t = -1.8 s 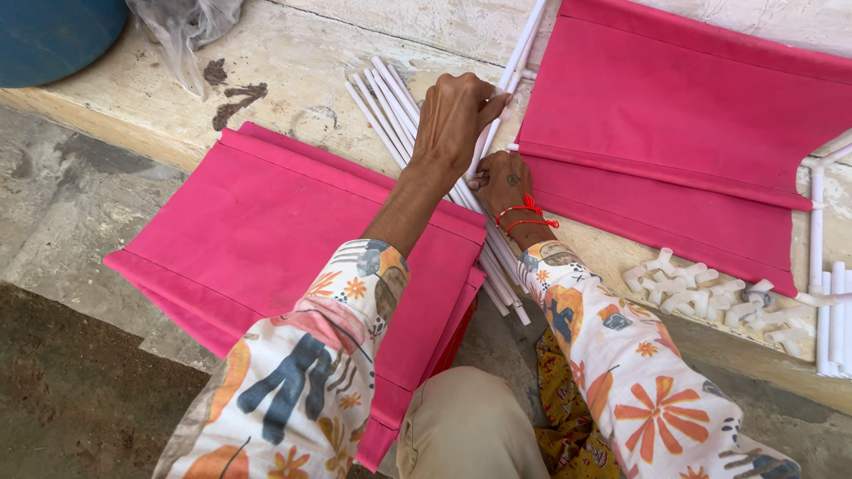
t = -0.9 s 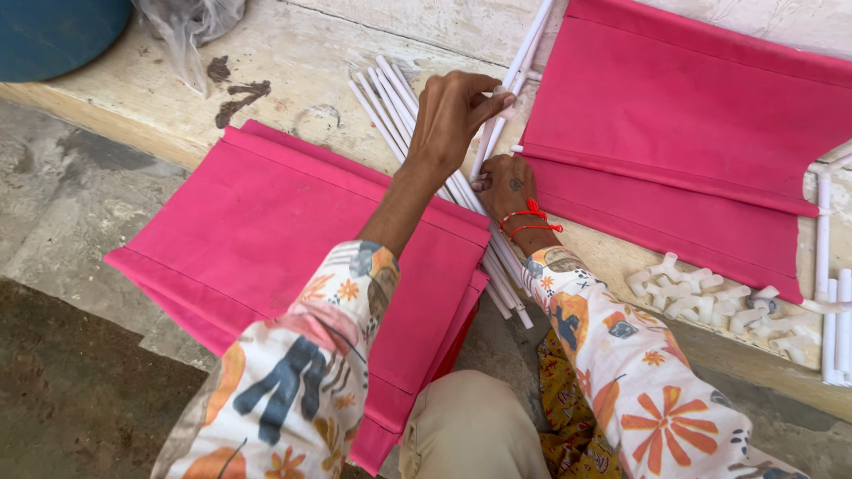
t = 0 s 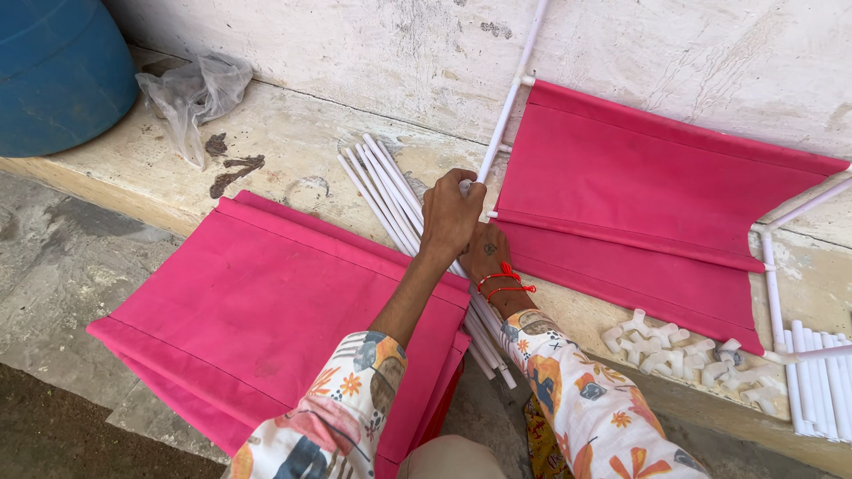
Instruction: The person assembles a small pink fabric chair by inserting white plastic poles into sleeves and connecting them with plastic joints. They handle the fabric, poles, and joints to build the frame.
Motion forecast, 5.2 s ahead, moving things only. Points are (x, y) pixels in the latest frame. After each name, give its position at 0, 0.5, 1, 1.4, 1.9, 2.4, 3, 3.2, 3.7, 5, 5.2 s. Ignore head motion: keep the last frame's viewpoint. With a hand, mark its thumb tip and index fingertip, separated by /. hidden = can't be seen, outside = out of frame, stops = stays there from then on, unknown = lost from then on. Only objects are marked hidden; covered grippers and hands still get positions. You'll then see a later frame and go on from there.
short white plastic pole: (466, 189) (481, 166) (497, 143) (504, 168) (533, 196) outside outside outside outside stops
left hand: (477, 186)/(473, 180) (483, 175)/(486, 162) (470, 177)/(471, 162) (470, 172)/(461, 162) (475, 214)/(472, 189) outside outside outside/(817, 441) outside/(774, 433) (610, 371)/(602, 325) (536, 276)/(528, 234)
right hand: (467, 254)/(469, 247) (465, 254)/(464, 238) (483, 166)/(474, 174) (487, 198)/(485, 206) (537, 272)/(529, 270) outside outside outside outside (809, 338)/(802, 320) (786, 338)/(778, 319)

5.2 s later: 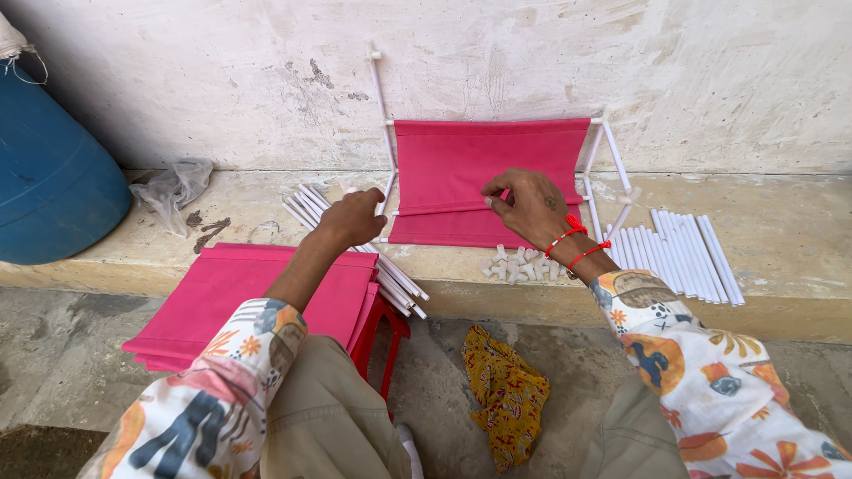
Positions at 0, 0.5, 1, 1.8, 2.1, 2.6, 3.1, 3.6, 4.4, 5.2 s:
short white plastic pole: (363, 217) (365, 226) hidden hidden hidden hidden (356, 221) (363, 231) hidden (402, 230)
white plastic joint: hidden hidden hidden (358, 191) (342, 191) (354, 186) (342, 184) (340, 188) (403, 193) hidden
left hand: (383, 221)/(378, 203) (360, 200)/(337, 184) (367, 199)/(359, 185) (363, 196)/(354, 192) (350, 195)/(340, 191) (360, 190)/(351, 189) (346, 184)/(340, 182) (346, 185)/(342, 186) (406, 200)/(404, 190) (382, 246)/(390, 234)
right hand: (490, 204)/(488, 197) (453, 209)/(449, 202) (442, 213)/(440, 208) (432, 232)/(429, 225) (437, 232)/(435, 226) (431, 237)/(430, 233) (437, 253)/(435, 248) (436, 257)/(434, 254) (441, 257)/(440, 252) (410, 229)/(416, 219)

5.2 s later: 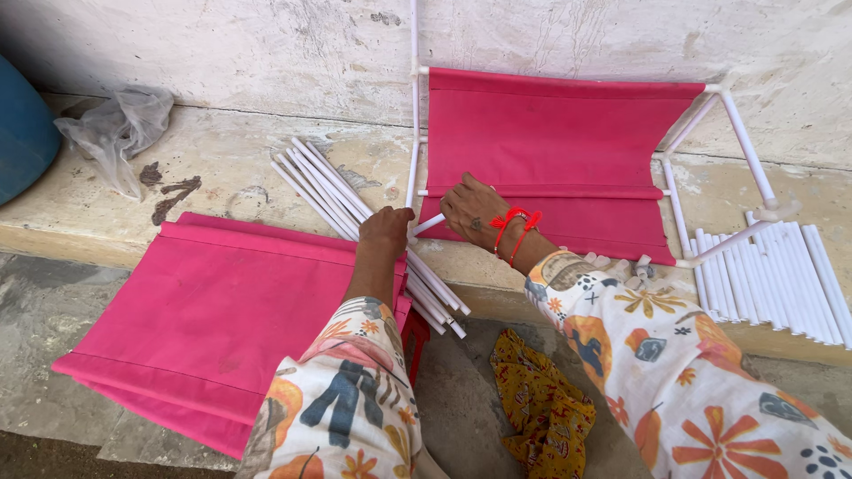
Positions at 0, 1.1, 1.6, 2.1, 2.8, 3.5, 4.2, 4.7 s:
short white plastic pole: (434, 221) (431, 225) (428, 222) (503, 147) (622, 216) (631, 244) (564, 230) (529, 228)
white plastic joint: hidden hidden hidden hidden hidden hidden (649, 283) (633, 276)
left hand: (401, 235)/(412, 218) (404, 236)/(404, 236) (404, 236)/(406, 234) (442, 232)/(429, 178) (639, 242)/(640, 232) (656, 259)/(604, 260) (576, 233)/(574, 240) (589, 245)/(549, 252)
right hand: (448, 223)/(455, 208) (438, 219)/(456, 214) (445, 212)/(463, 217) (520, 172)/(517, 167) (685, 270)/(671, 283) (685, 273)/(679, 251) (612, 281)/(609, 261) (604, 279)/(599, 258)

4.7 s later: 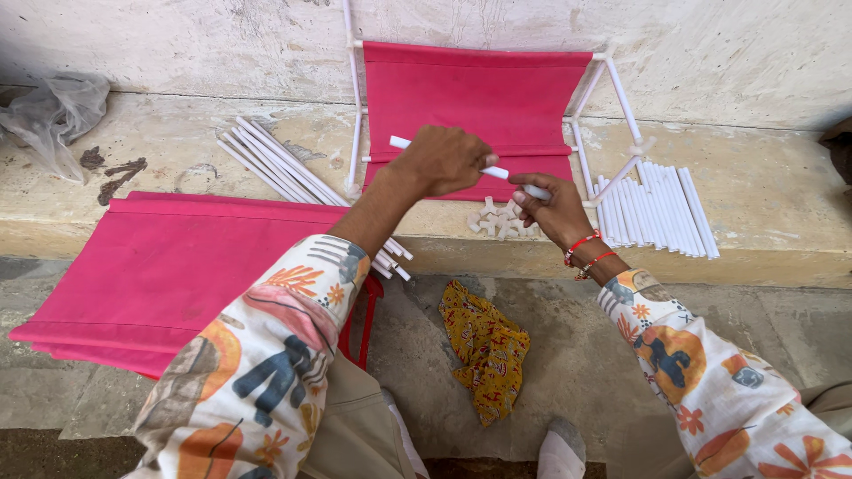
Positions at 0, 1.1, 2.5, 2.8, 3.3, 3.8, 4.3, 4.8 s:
short white plastic pole: (449, 157) (386, 167) (691, 207) (703, 210) stops
left hand: (493, 161)/(465, 173) (414, 182)/(407, 172) (567, 221)/(591, 200) (550, 221)/(569, 200) (527, 207)/(534, 186) (465, 179)/(480, 166) (386, 145)/(398, 132) (364, 149)/(369, 139)
right hand: (512, 196)/(509, 182) (459, 227)/(450, 209) (666, 242)/(669, 247) (650, 239)/(655, 247) (663, 185)/(667, 187) (638, 136)/(660, 123) (601, 130)/(592, 113) (446, 166)/(433, 159)

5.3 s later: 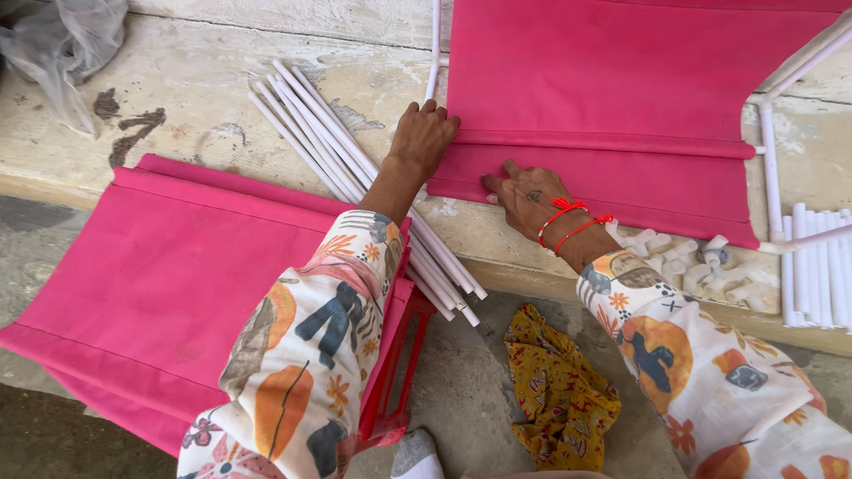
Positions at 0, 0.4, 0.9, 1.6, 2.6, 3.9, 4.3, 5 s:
long white plastic pole: hidden (588, 147) (425, 142) (332, 117) (238, 101) hidden hidden hidden
left hand: (430, 146)/(442, 133) (424, 133)/(435, 120) (331, 140)/(337, 120) (323, 124)/(332, 108) (326, 112)/(336, 106) (398, 287)/(422, 236) (452, 319)/(497, 244) (663, 324)/(714, 246)
right hand: (514, 196)/(488, 174) (495, 182)/(485, 161) (498, 180)/(484, 155) (505, 177)/(484, 146) (514, 174)/(501, 142) (479, 309)/(484, 274) (632, 330)/(638, 279) outside

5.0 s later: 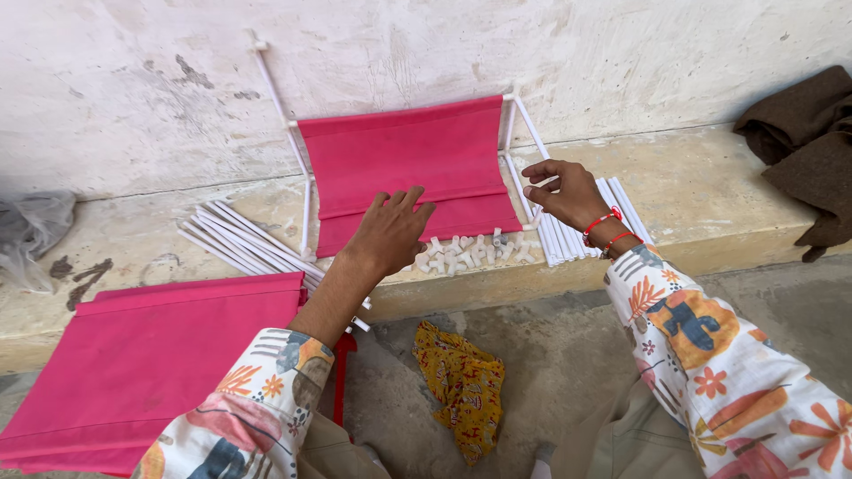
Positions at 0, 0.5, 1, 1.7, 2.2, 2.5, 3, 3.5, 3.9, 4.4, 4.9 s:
left hand: (423, 252)/(426, 207) (424, 245)/(424, 193) (429, 241)/(428, 188) (406, 240)/(402, 190) (398, 235)/(394, 187) (401, 237)/(399, 189) (406, 247)/(399, 213) (405, 245)/(400, 208) (418, 235)/(418, 199) (512, 231)/(509, 213) (538, 222)/(531, 213)
right hand: (526, 192)/(527, 175) (542, 182)/(544, 169) (557, 164)/(554, 175) (561, 165)/(549, 167) (566, 168)/(554, 167) (560, 172)/(549, 169) (560, 166)/(549, 164) (562, 158)/(552, 162) (570, 154)/(550, 168) (561, 161)/(537, 184) (557, 156)/(539, 180)

